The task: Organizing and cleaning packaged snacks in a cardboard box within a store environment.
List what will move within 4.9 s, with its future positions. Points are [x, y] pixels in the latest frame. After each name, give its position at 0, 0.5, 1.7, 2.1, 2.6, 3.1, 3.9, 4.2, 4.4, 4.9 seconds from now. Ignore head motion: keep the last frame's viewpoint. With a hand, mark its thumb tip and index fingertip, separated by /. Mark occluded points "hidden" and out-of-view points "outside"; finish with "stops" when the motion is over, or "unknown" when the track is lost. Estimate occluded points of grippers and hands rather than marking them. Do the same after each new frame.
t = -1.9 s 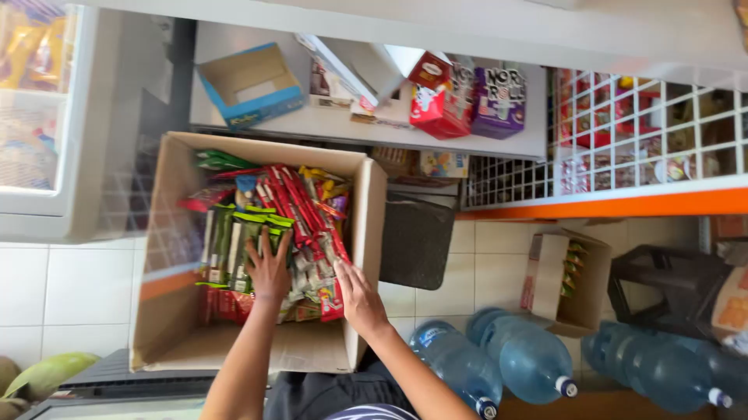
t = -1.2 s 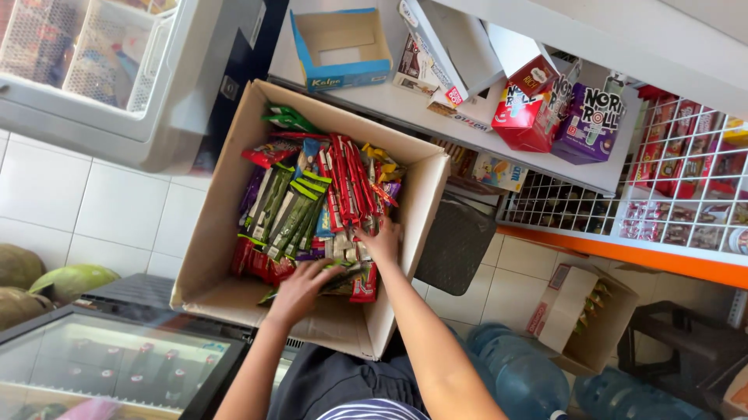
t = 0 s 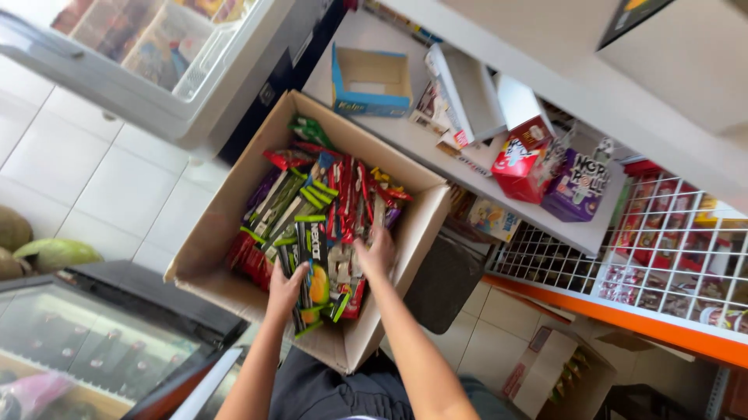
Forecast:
black and green Nextar snack pack: [294, 289] [302, 279] [223, 255] [230, 265] [208, 267] [209, 271] [183, 233] [175, 229] [163, 228] [106, 214]
black and green Nextar snack pack: [313, 261] [333, 258] [238, 269] [245, 274] [225, 273] [226, 273] [198, 243] [191, 241] [181, 237] [133, 231]
bunch of red snack packets: [353, 196] [361, 201] [357, 196] [362, 190] [374, 190] [366, 193] stops
bunch of black and green snack packs: [284, 207] [284, 207] [284, 207] [284, 207] [284, 207] [284, 207] [277, 188] [264, 183] [263, 195] [263, 195]
left hand: [307, 264]/[296, 251] [311, 257]/[304, 246] [244, 252]/[245, 242] [248, 257]/[246, 244] [226, 257]/[221, 244] [228, 258]/[224, 243] [204, 229]/[206, 218] [195, 226]/[199, 215] [184, 222]/[186, 212] [136, 215]/[144, 200]
right hand: [357, 240]/[375, 225] [342, 277]/[347, 265] [331, 232]/[350, 207] [348, 226]/[362, 211] [393, 211]/[399, 209] [321, 235]/[332, 222] [261, 212]/[291, 214] [245, 209]/[276, 207] [274, 229]/[297, 215] [193, 218]/[206, 197]

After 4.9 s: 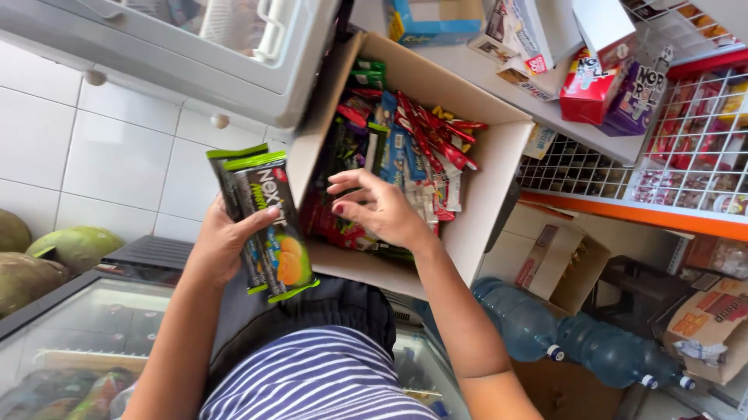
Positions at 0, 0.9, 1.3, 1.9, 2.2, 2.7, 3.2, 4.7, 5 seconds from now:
black and green Nextar snack pack: [240, 215] outside outside hidden hidden hidden hidden hidden outside
black and green Nextar snack pack: [272, 228] outside outside hidden hidden hidden hidden hidden outside
left hand: [273, 210]/[268, 191] outside outside unknown
right hand: [338, 204]/[336, 176] outside outside unknown

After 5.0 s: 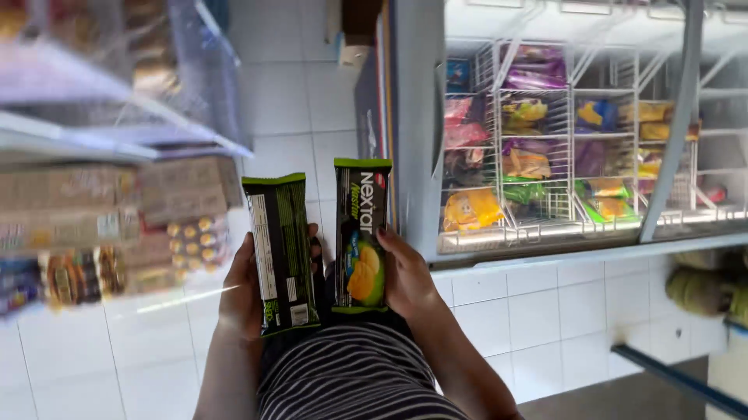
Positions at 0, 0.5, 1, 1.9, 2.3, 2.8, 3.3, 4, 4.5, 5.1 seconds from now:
black and green Nextar snack pack: [282, 253] [330, 1] outside outside outside outside outside outside outside outside
black and green Nextar snack pack: [361, 236] [394, 65] outside outside outside outside outside outside outside outside
left hand: [249, 240]/[297, 227] outside outside outside outside outside outside outside outside outside
right hand: [380, 237]/[358, 226] [400, 72]/[397, 51] outside outside outside outside outside outside outside outside

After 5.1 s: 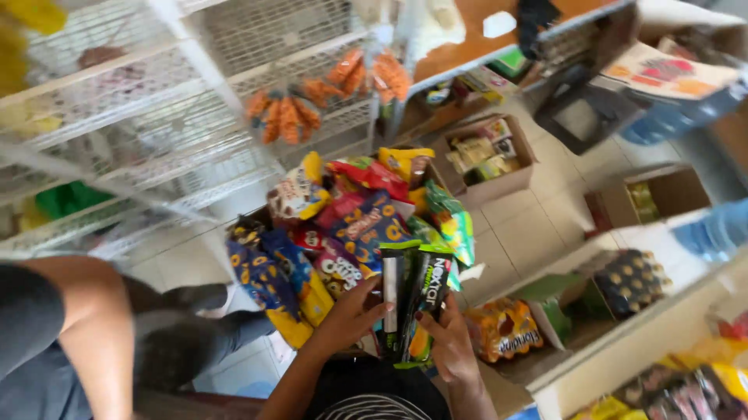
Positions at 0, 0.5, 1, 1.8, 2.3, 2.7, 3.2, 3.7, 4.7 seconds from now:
black and green Nextar snack pack: [395, 297] [409, 286] [392, 311] outside [685, 339] [678, 277] outside outside outside
black and green Nextar snack pack: [425, 307] [444, 295] [419, 345] outside [694, 385] [687, 312] outside outside outside
red and white checkered cloth: hidden hidden hidden [522, 413] [657, 313] [647, 254] [740, 144] outside outside
left hand: [389, 309]/[387, 283] [116, 29]/[85, 9] [340, 113]/[343, 95] [543, 401]/[551, 402] [672, 340]/[676, 331] [662, 279]/[659, 270] outside outside outside
right hand: [424, 316]/[431, 286] [427, 318]/[448, 291] [406, 352]/[432, 329] outside [675, 379]/[695, 376] [677, 307]/[695, 305] outside outside outside

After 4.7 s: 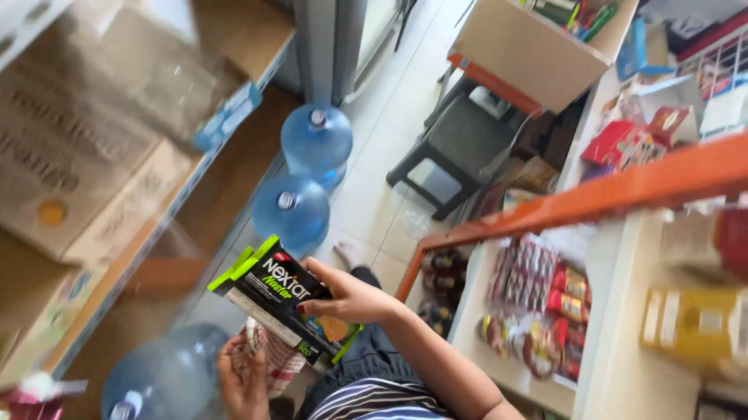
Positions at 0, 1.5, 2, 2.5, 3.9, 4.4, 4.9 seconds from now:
black and green Nextar snack pack: [269, 313] [542, 19] [556, 6] stops
black and green Nextar snack pack: [297, 299] [548, 26] stops
red and white checkered cloth: [268, 355] outside outside outside [513, 13] [538, 4] [564, 60]
left hand: [262, 355]/[247, 336] outside outside outside [507, 11]/[509, 2] outside [562, 29]/[563, 10]
right hand: [302, 310]/[293, 280] [546, 25]/[564, 44] [584, 46]/[594, 49] [524, 73]/[534, 79] [551, 44]/[555, 41] [563, 14]/outside [573, 67]/[589, 56]

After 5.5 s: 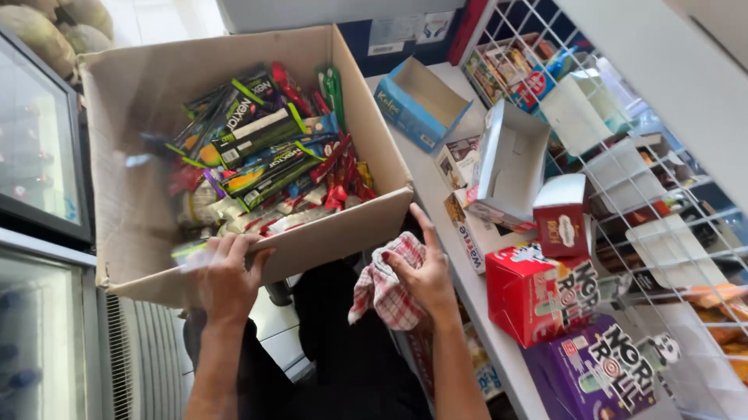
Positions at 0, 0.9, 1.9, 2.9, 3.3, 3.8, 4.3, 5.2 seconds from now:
red and white checkered cloth: [390, 282] [350, 289] [303, 305] [305, 255] [287, 244] [236, 260] [247, 168] [258, 165]
large cardboard box of snacks: [248, 166] [245, 182] [258, 195] [240, 204] stops
left hand: [274, 252]/[257, 245] [266, 286]/[254, 282] [287, 350]/[274, 291] [299, 272]/[283, 225] [227, 238]/[243, 217] [179, 213]/[217, 180] [245, 266]/[239, 226] [233, 314]/[236, 297]
right hand: [384, 255]/[414, 206] [348, 253]/[365, 233] [292, 309]/[319, 288] [320, 254]/[329, 235] [355, 245]/[354, 229] [264, 242]/[270, 205] [279, 132]/[236, 65] [316, 38]/[294, 36]

